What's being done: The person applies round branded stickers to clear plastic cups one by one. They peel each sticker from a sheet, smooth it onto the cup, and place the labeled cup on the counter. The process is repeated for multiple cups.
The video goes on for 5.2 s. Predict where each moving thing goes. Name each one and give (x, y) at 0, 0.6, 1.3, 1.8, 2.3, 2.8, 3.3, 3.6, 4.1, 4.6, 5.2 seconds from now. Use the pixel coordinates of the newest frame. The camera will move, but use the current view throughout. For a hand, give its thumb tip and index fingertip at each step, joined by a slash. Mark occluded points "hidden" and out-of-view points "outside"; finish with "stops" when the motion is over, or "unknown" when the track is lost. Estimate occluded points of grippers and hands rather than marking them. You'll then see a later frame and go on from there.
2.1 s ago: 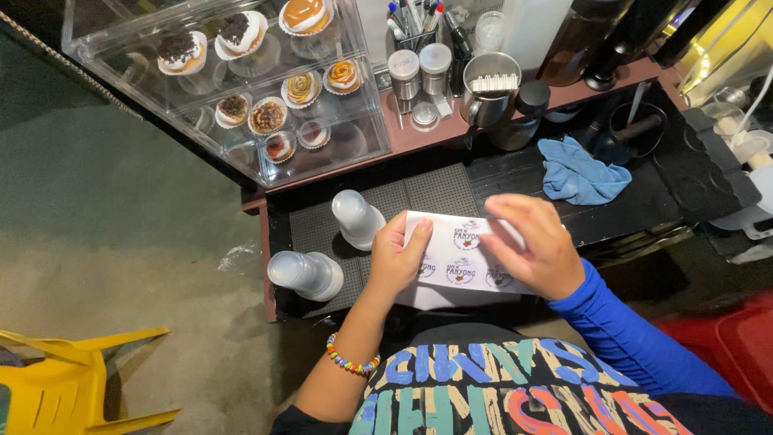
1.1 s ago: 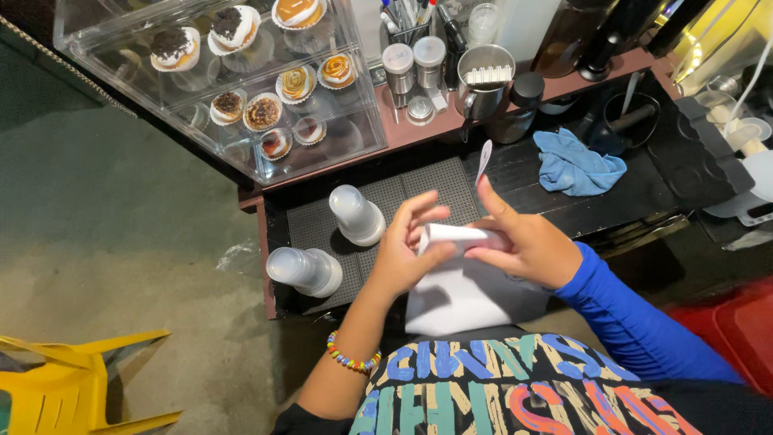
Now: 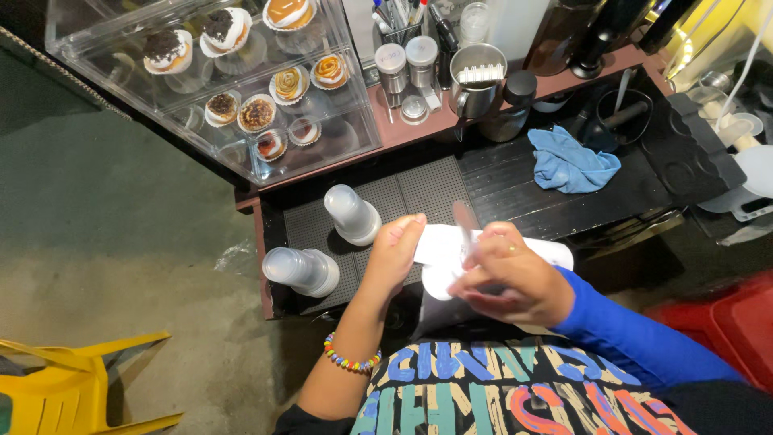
white sticker sheet: (471, 260) (471, 274) (464, 273) (492, 262) (509, 255) (455, 226) stops
stack of clear plastic cups: (351, 214) (351, 214) (351, 214) (351, 214) (351, 214) (351, 214) (351, 214) (351, 214) (452, 234) (380, 207) (392, 211)
round logo sticker: (464, 220) (507, 158) (511, 156) (537, 138) (563, 181) (541, 105) (520, 119) (509, 135) (537, 127) (541, 100) (540, 125)
round logo sticker: (441, 278) (454, 203) (456, 207) (485, 196) (515, 176) (499, 147) (469, 145) (472, 155) (491, 119) (453, 155) (445, 167)
round logo sticker: hidden hidden (467, 269) (498, 253) (506, 226) (499, 207) (458, 207) (448, 206) (456, 140) (443, 228) (427, 245)
left hand: (421, 220)/(431, 238) (442, 277)/(456, 231) (450, 245)/(450, 253) (475, 240)/(478, 243) (476, 217)/(475, 219) (481, 222)/(470, 206) (408, 225)/(380, 210) (367, 214)/(319, 194) (460, 299)/(443, 240) (371, 239)/(414, 223) (398, 259)/(412, 201)
right hand: (463, 286)/(464, 232) (489, 267)/(509, 172) (476, 264)/(509, 169) (508, 243)/(540, 144) (521, 231)/(562, 183) (515, 209)/(540, 113) (472, 209)/(514, 127) (462, 232)/(509, 144) (449, 234)/(537, 141) (460, 218)/(543, 117) (448, 235)/(534, 140)

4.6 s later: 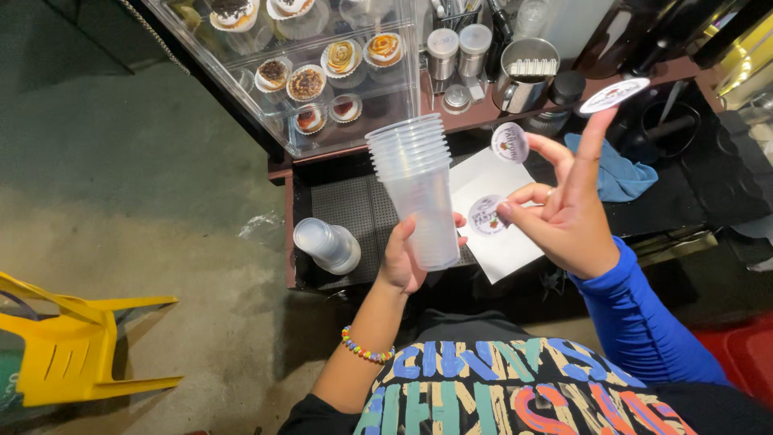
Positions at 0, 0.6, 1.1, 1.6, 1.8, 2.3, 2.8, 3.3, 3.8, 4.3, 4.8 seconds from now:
stack of clear plastic cups: (418, 191) (436, 194) (430, 191) (389, 186) (391, 191) (273, 243) (219, 305) (333, 230) (422, 194) (420, 191) (341, 196)
round logo sticker: (614, 94) (610, 119) (619, 149) (544, 147) (517, 145) (455, 142) (231, 164) (429, 64) (521, 54) (533, 42) (411, 160)
round logo sticker: (510, 143) (502, 153) (517, 147) (485, 161) (461, 164) (403, 172) (394, 190) (383, 212) (450, 225) (439, 223) (375, 205)
round logo sticker: (489, 215) (473, 229) (466, 229) (431, 215) (439, 214) (378, 238) hidden hidden hidden hidden hidden
clear plastic cup: (428, 220) (444, 224) (442, 221) (420, 213) (425, 215) (385, 218) (313, 239) (307, 236) (307, 236) (307, 236) hidden
clear plastic cup: hidden hidden hidden hidden hidden hidden (259, 307) (361, 248) (431, 220) (430, 221) (376, 205)
left hand: (407, 221)/(448, 211) (440, 241)/(453, 188) (460, 244)/(443, 193) (404, 237)/(426, 188) (388, 243)/(385, 180) (247, 265)/(261, 233) (162, 345)/(200, 279) (313, 235)/(352, 202) (423, 229)/(419, 162) (431, 230)/(430, 162) (299, 220)/(319, 177)
right hand: (506, 207)/(613, 112) (493, 222)/(603, 134) (480, 230)/(597, 166) (475, 222)/(539, 153) (460, 217)/(479, 170) (401, 234)/(459, 145) (296, 267)/(230, 179) (402, 201)/(431, 78) (469, 217)/(516, 71) (460, 213)/(526, 62) (409, 216)/(418, 157)

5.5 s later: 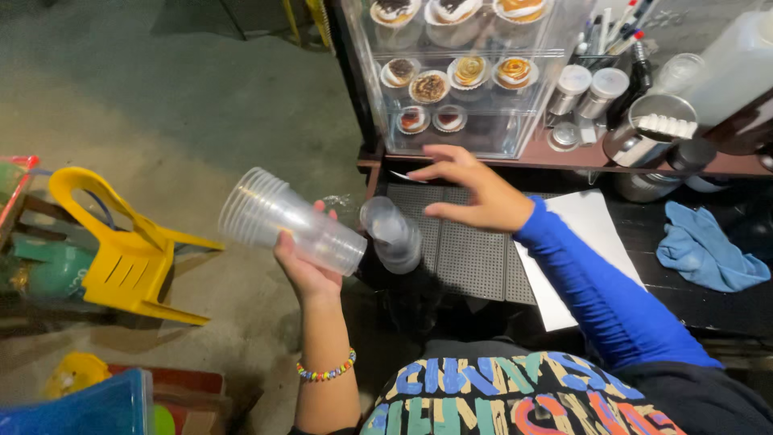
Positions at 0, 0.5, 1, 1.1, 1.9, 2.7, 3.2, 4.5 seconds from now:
white sticker sheet: (580, 248) (580, 248) (580, 248) (580, 248) (580, 248) (580, 248) (558, 241) (681, 273)
stack of clear plastic cups: (294, 222) (502, 199) (538, 203) (532, 203) (314, 222) (476, 254) (464, 188) (470, 190)
round logo sticker: (407, 176) (538, 226) (555, 232) (549, 232) (411, 231) hidden hidden hidden
clear plastic cup: (318, 238) (495, 225) (524, 228) (520, 229) (410, 214) (387, 218) stops
left hand: (277, 231)/(293, 200) (473, 209)/(500, 183) (544, 244)/(529, 180) (543, 243)/(529, 183) (270, 243)/(297, 206) (397, 253)/(443, 196) (483, 209)/(441, 179) (635, 273)/(630, 254)
right hand: (429, 214)/(415, 173) (559, 228)/(573, 145) (573, 233)/(616, 144) (568, 234)/(623, 144) (441, 241)/(448, 192) (490, 237)/(475, 221) (599, 256)/(620, 238) (678, 334)/(715, 260)

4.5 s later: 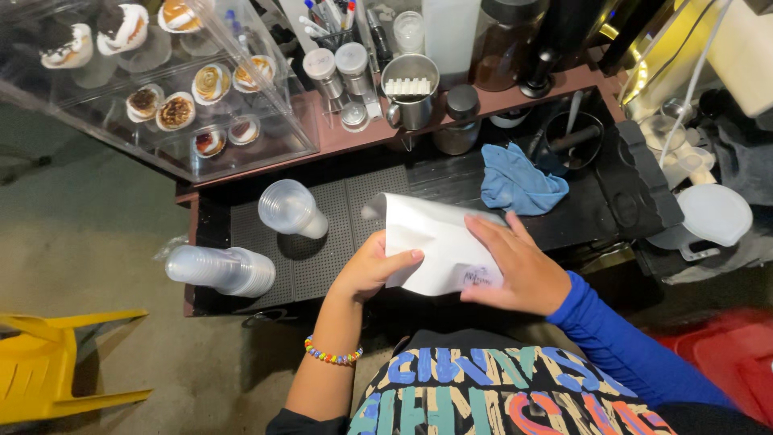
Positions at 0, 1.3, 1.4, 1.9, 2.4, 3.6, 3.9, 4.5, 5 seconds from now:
white sticker sheet: (437, 245) (448, 275) (449, 275) (447, 254) (460, 223) (422, 224) stops
stack of clear plastic cups: (291, 209) (291, 209) (291, 209) (291, 209) (291, 209) (291, 209) (291, 209) (291, 209) (325, 215)
round logo sticker: hidden (468, 244) (467, 246) (495, 138) (528, 103) (415, 148) (426, 160) (425, 165) (427, 139)
round logo sticker: hidden hidden hidden (493, 220) (503, 184) (392, 233) (338, 248) (388, 236) (389, 227)
left hand: (419, 251)/(425, 231) (443, 239)/(439, 242) (440, 234)/(437, 240) (432, 219)/(427, 221) (442, 183)/(437, 189) (378, 239)/(375, 239) (326, 242)/(330, 250) (333, 239)/(295, 234) (316, 227)/(337, 205)
right hand: (468, 299)/(471, 221) (482, 240)/(471, 230) (487, 253)/(473, 243) (500, 218)/(501, 151) (513, 184)/(528, 119) (404, 228)/(421, 158) (416, 229)/(429, 173) (399, 238)/(429, 174) (405, 229)/(439, 146)

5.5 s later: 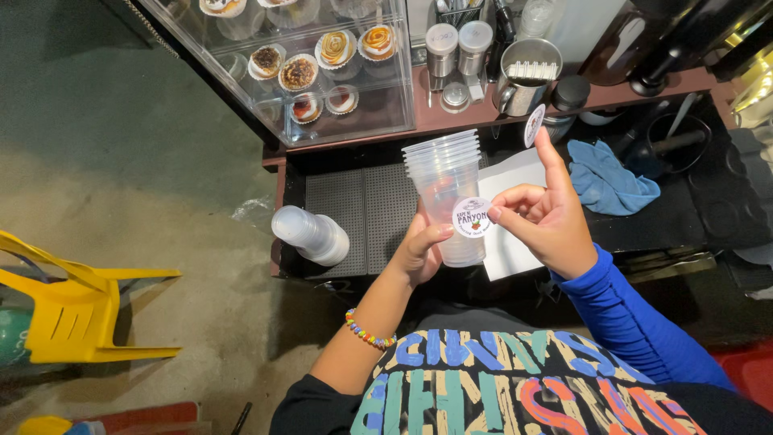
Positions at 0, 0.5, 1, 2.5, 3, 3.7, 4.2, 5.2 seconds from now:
stack of clear plastic cups: (448, 197) (429, 200) (337, 234) (208, 323) (253, 292) (295, 275) (290, 280) (188, 277)
round logo sticker: (534, 124) (520, 128) (448, 163) (303, 105) (321, 245) (347, 283) (341, 283) (317, 256)
round logo sticker: (472, 217) (450, 221) (386, 230) hidden hidden hidden hidden hidden
clear plastic cup: (455, 217) (441, 222) (382, 233) (282, 221) (277, 241) stops
clear plastic cup: hidden hidden hidden (242, 326) (287, 299) (330, 283) (329, 288) (305, 243)
left hand: (448, 230)/(450, 179) (423, 224)/(433, 182) (314, 256)/(319, 216) (154, 356)/(195, 296) (232, 302)/(275, 254) (305, 312)/(293, 232) (291, 309)/(309, 239) (140, 313)/(174, 264)
right hand: (496, 213)/(541, 131) (467, 225)/(522, 138) (422, 250)/(447, 173) (291, 238)/(265, 164) (306, 253)/(283, 206) (324, 293)/(298, 184) (319, 290)/(327, 168) (325, 274)/(303, 237)

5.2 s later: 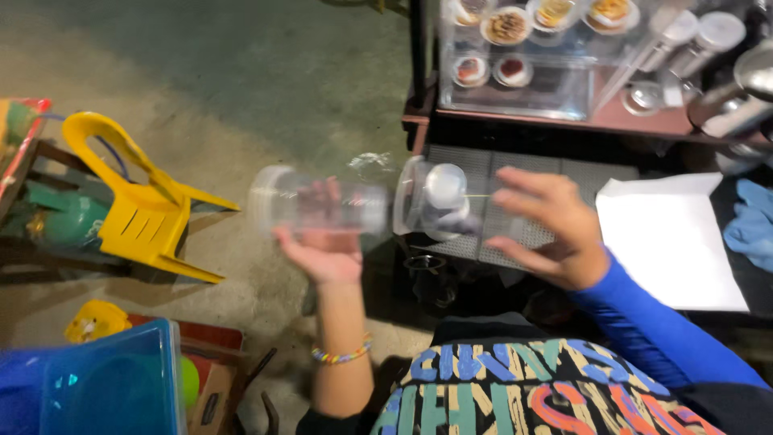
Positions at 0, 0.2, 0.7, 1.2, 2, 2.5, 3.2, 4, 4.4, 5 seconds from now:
white sticker sheet: (670, 245) (670, 245) (670, 245) (670, 245) (670, 245) (670, 245) (670, 245) (677, 227) (661, 276) (600, 308)
stack of clear plastic cups: (320, 205) (310, 236) (436, 276) (494, 294) (540, 279) (516, 276) (474, 248) (509, 177) stops
round logo sticker: (449, 220) (501, 189) (468, 199) (441, 208) (441, 208) (441, 208) hidden hidden hidden hidden
clear plastic cup: (457, 203) (514, 175) (445, 191) stops
clear plastic cup: hidden hidden hidden (529, 288) (580, 212) outside (549, 235) (570, 189) stops
left hand: (274, 228)/(303, 189) (279, 265)/(281, 204) (434, 330)/(437, 228) (466, 329)/(493, 249) (516, 319)/(538, 248) (503, 315)/(513, 249) (481, 279)/(488, 234) (538, 209)/(542, 180) (605, 287)/(567, 232) (513, 260)/(555, 277)
right hand: (495, 240)/(501, 196) (526, 189)/(525, 135) (463, 236)/(442, 199) (525, 256)/(504, 235) (630, 218)/(625, 218) (659, 227)/(637, 225) (593, 239)/(586, 237) (603, 208)/(615, 188) (658, 233)/(662, 230) (603, 266)/(613, 250)

